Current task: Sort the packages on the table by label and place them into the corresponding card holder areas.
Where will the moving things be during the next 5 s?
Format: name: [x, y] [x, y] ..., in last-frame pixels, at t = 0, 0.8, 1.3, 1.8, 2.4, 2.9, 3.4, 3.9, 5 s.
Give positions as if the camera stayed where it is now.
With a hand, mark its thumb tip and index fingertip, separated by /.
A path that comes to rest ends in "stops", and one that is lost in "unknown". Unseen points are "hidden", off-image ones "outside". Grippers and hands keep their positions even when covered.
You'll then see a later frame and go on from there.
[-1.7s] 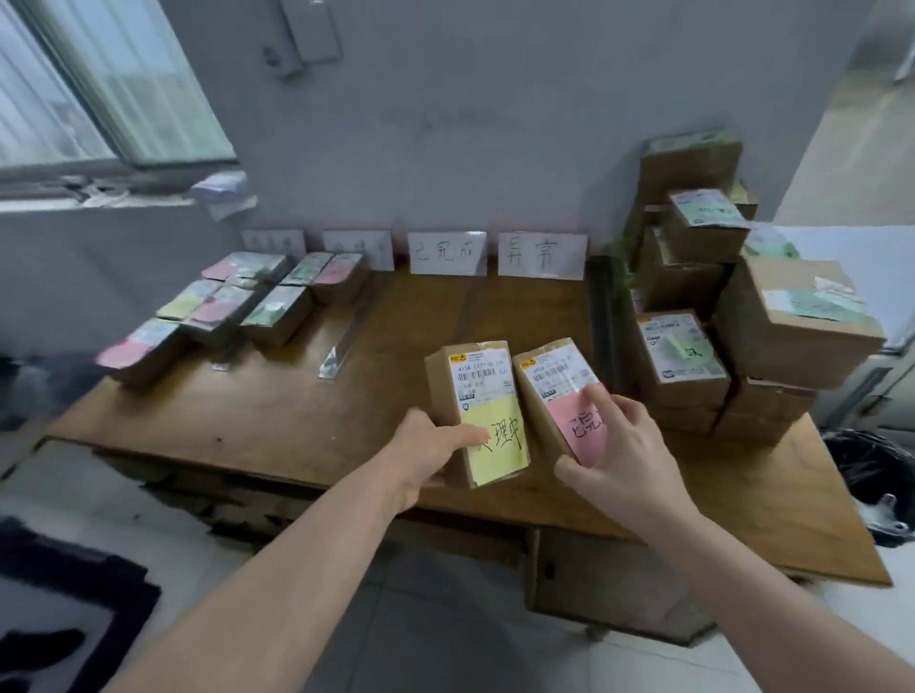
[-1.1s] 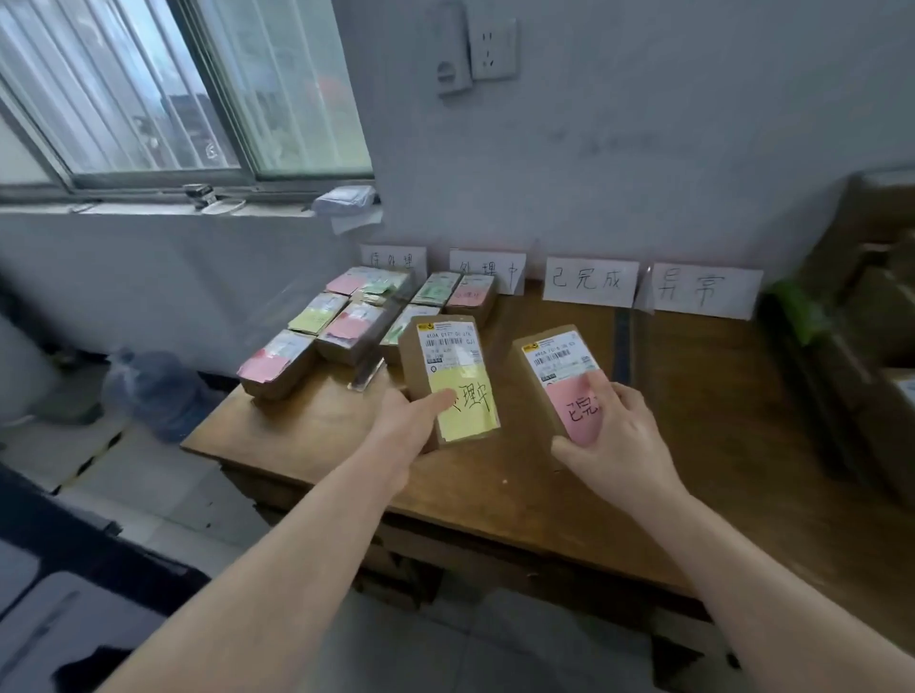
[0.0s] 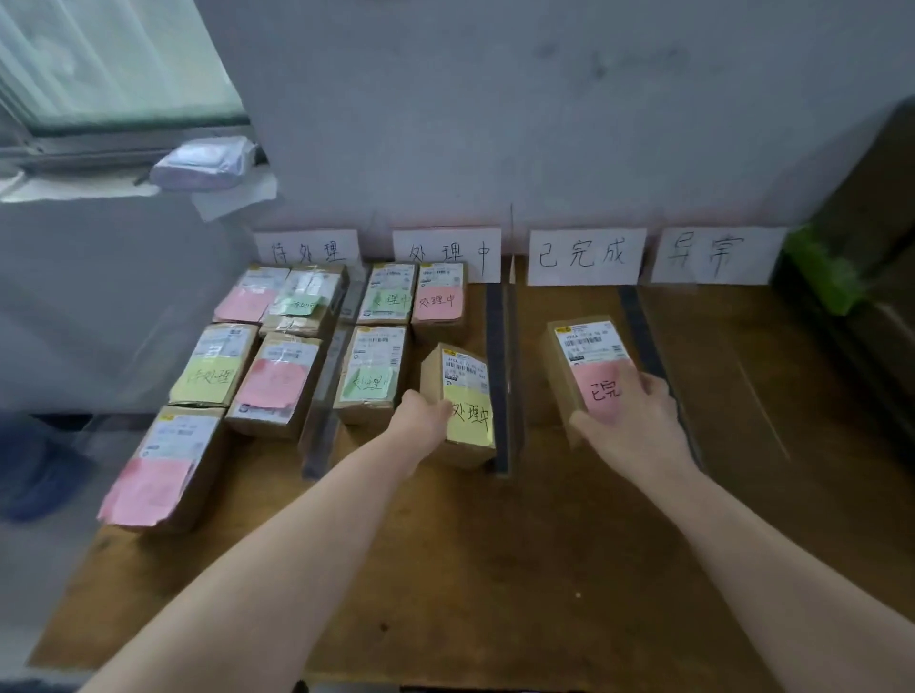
small box with yellow 处理中 note: [460, 403] [433, 378] stops
small box with pink 已完成 note: [593, 374] [600, 388] [591, 359] [541, 303] stops
left hand: [443, 399]/[428, 400] [438, 424]/[457, 365] [463, 373]/[457, 318] [456, 325]/[469, 283] [464, 321]/[474, 282] [488, 363]/[498, 318] [575, 505]/[576, 447] outside outside
right hand: [573, 415]/[618, 362] [576, 429]/[623, 374] [571, 395]/[616, 344] [538, 317]/[554, 293] [542, 331]/[545, 293] [567, 391]/[563, 367] [669, 558]/[654, 491] outside outside

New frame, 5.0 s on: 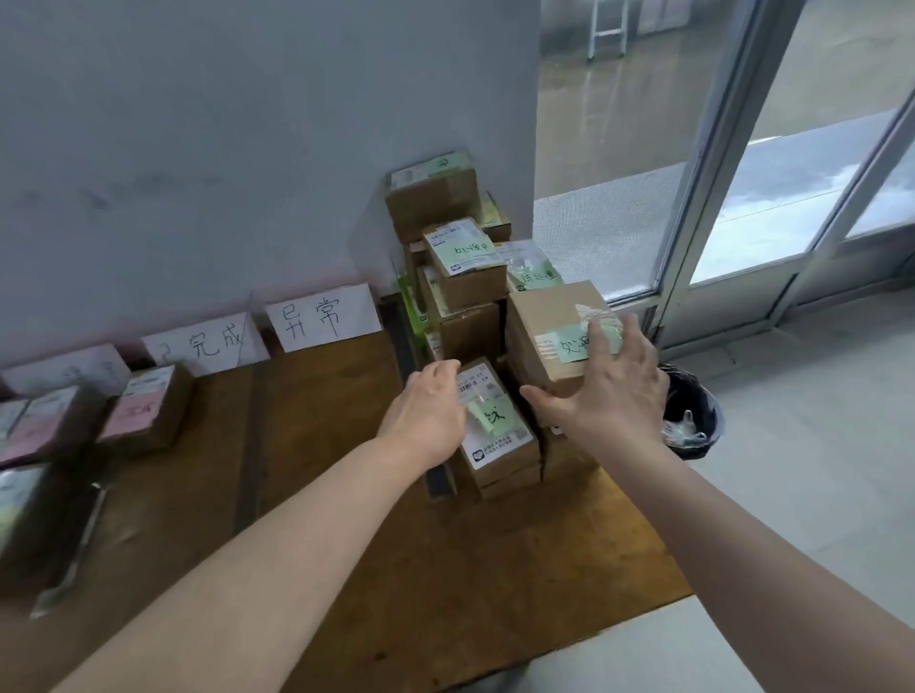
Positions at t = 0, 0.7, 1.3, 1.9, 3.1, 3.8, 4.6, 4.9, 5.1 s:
small box with green 已完成 note: [490, 420] [481, 422] [481, 427] [473, 395] outside [148, 457] [176, 442] [183, 415] [185, 402]
large box with green 处理中 note: [563, 336] [549, 364] [552, 368] [568, 351] outside [227, 408] [275, 384] stops
left hand: [467, 398]/[458, 353] [481, 419]/[445, 423] [490, 444]/[461, 447] [466, 406]/[462, 421] outside [106, 470]/[120, 471] [183, 483]/[205, 422] [193, 448]/[211, 395] [198, 435]/[209, 383]
right hand: [523, 384]/[601, 313] [524, 431]/[582, 341] [526, 436]/[586, 338] [540, 427]/[610, 329] outside/[3, 585] [185, 472]/[249, 378] [246, 431]/[303, 357] stops

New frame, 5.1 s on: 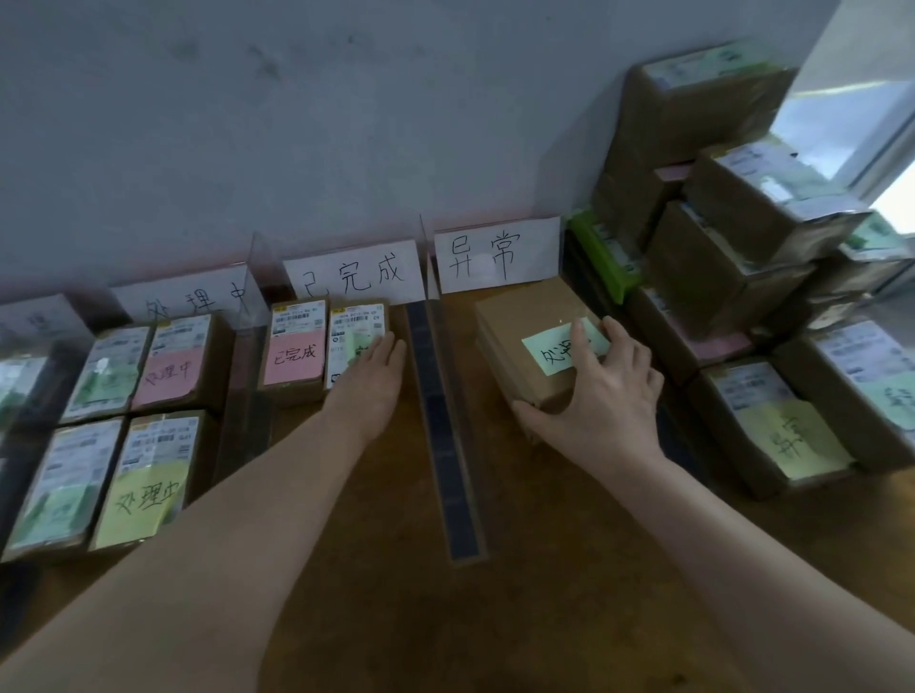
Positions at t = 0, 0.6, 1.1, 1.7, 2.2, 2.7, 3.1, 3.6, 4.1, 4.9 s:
large box with green 处理中 note: [543, 346] [421, 303] [186, 381] [84, 487] [121, 441] [73, 444] [67, 449] [42, 451] stops
left hand: [389, 390]/[400, 327] [304, 400]/[305, 326] outside outside outside outside outside [41, 557]/[88, 497] outside/[641, 604] [911, 472]/[899, 406]
right hand: [513, 401]/[580, 310] [382, 404]/[454, 275] [78, 515]/[155, 356] outside/[9, 488] outside/[70, 420] outside/[7, 440] outside [129, 587]/[160, 507] outside/[805, 689] outside

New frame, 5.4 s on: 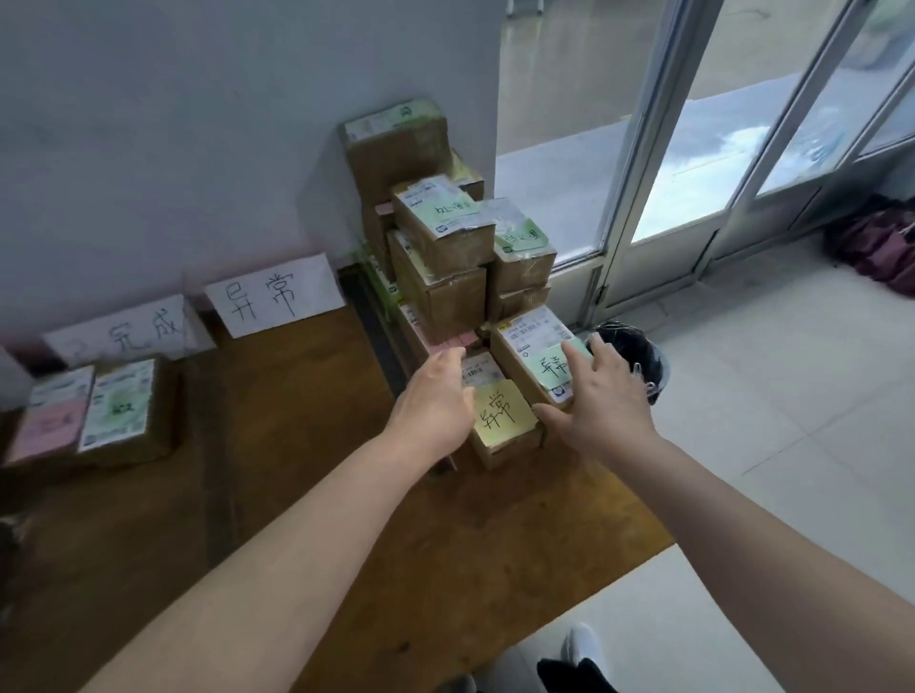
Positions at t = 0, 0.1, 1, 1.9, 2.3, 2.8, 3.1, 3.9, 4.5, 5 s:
small box with yellow 异常 note: [496, 412] [496, 412] [477, 392] [511, 397] [403, 385] [269, 406] [260, 374] [237, 351] [228, 345] [235, 361]
small box with green 异常 note: [542, 357] [539, 355] [604, 361] [615, 355] [528, 316] [362, 317] [324, 305] [321, 325] [295, 336] [298, 335]
left hand: [475, 379]/[463, 337] [479, 375]/[464, 333] [542, 406]/[487, 383] [577, 433]/[506, 408] [480, 425]/[387, 413] [311, 422]/[225, 425] [294, 390]/[234, 382] [255, 391]/[248, 332] [225, 378]/[234, 355] [318, 353]/[320, 324]
right hand: [531, 400]/[568, 334] [529, 401]/[567, 330] [627, 405]/[638, 333] [642, 404]/[651, 328] [555, 376]/[567, 284] [367, 370]/[383, 289] [313, 349]/[337, 279] [307, 361]/[331, 302] [302, 379]/[297, 316] [382, 373]/[384, 309]

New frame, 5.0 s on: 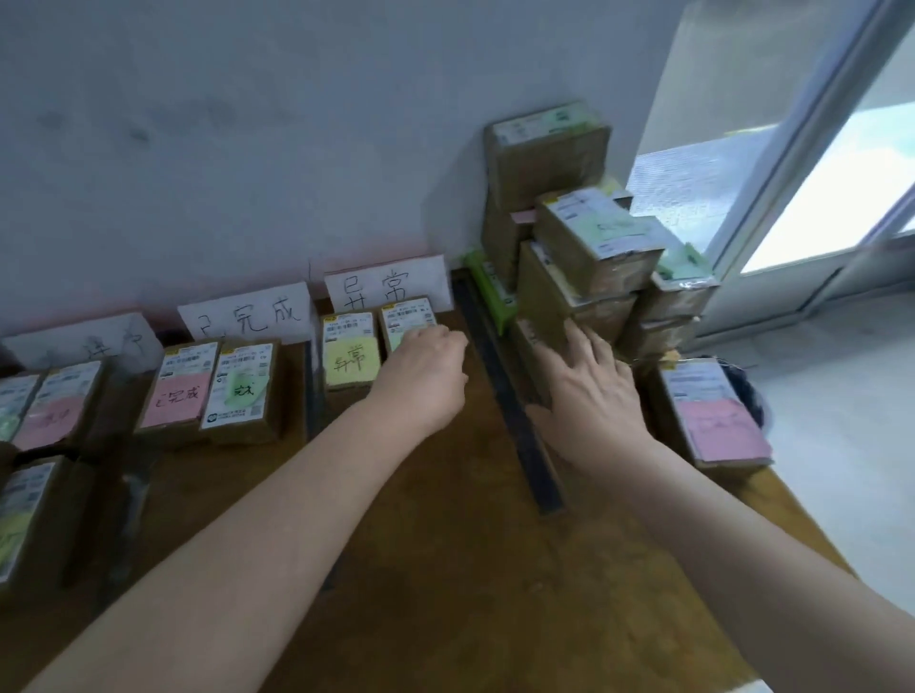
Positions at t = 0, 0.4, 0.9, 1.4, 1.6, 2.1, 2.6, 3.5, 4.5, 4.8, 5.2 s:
box with large pink 已完成 note: [711, 416] [711, 416] [715, 410] [784, 385] [811, 377] [822, 358] [672, 358] [18, 635] outside outside outside
small box with green 处理中 note: [598, 240] [598, 240] [598, 240] [606, 227] [590, 222] [590, 222] [481, 327] outside outside outside outside
left hand: [463, 367]/[464, 336] [663, 368]/[657, 335] [676, 362]/[665, 336] [705, 245]/[616, 193] [697, 248]/[595, 196] [666, 244]/[577, 212] [584, 384]/[445, 330] outside outside outside outside
right hand: [527, 399]/[536, 329] [697, 448]/[750, 376] [702, 455]/[770, 390] [787, 433]/[850, 368] [813, 428]/[879, 362] [826, 419]/[893, 341] [693, 445]/[730, 311] outside/[89, 556] outside/[15, 315] outside/[7, 312] outside/[4, 346]

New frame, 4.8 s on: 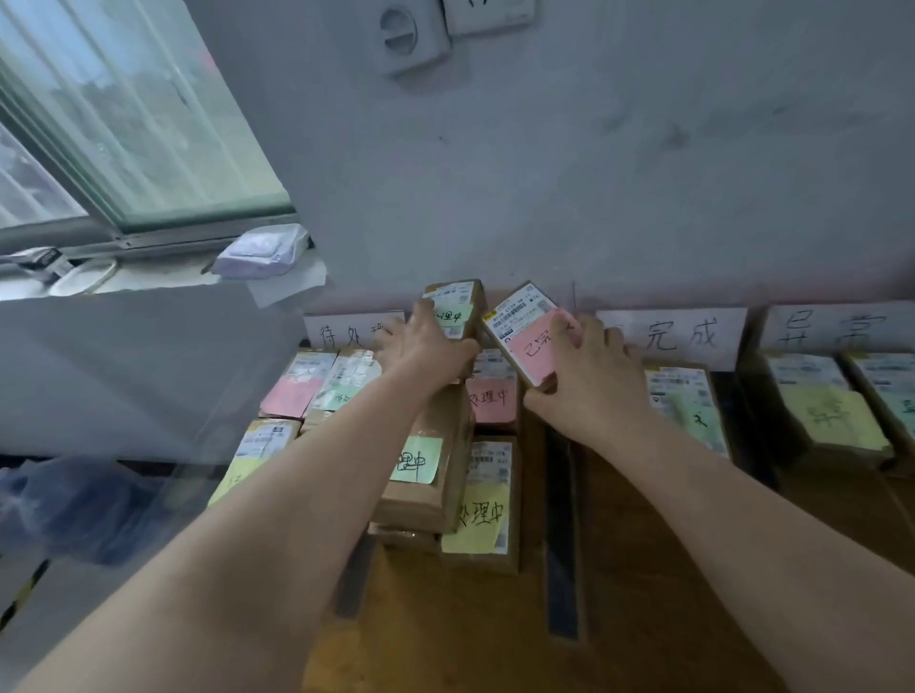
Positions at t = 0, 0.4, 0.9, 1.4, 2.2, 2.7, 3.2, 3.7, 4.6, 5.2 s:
large box with green 处理中 note: [422, 457] [422, 457] [422, 457] [422, 457] [422, 457] [422, 457] [422, 457] [422, 457] [420, 463] outside
box with large pink 已完成 note: [530, 336] [502, 360] [509, 356] [500, 392] [658, 535] [651, 552] [623, 510] [630, 500] stops
small box with green 处理中 note: [452, 313] [435, 340] [435, 342] stops
left hand: [476, 346]/[425, 307] [449, 341]/[413, 341] [429, 349]/[423, 341] [414, 392]/[422, 362] [474, 580]/[480, 519] [507, 555]/[511, 504] [504, 526]/[518, 492] [378, 511]/[358, 451] [383, 455]/[376, 433] outside/[369, 645]
right hand: [522, 388]/[561, 304] [484, 408]/[519, 331] [481, 409]/[529, 334] [467, 463]/[538, 369] [621, 674]/[752, 578] [628, 637]/[700, 563] [629, 596]/[634, 509] [537, 536]/[544, 462] [425, 492]/[441, 461] outside/[434, 681]

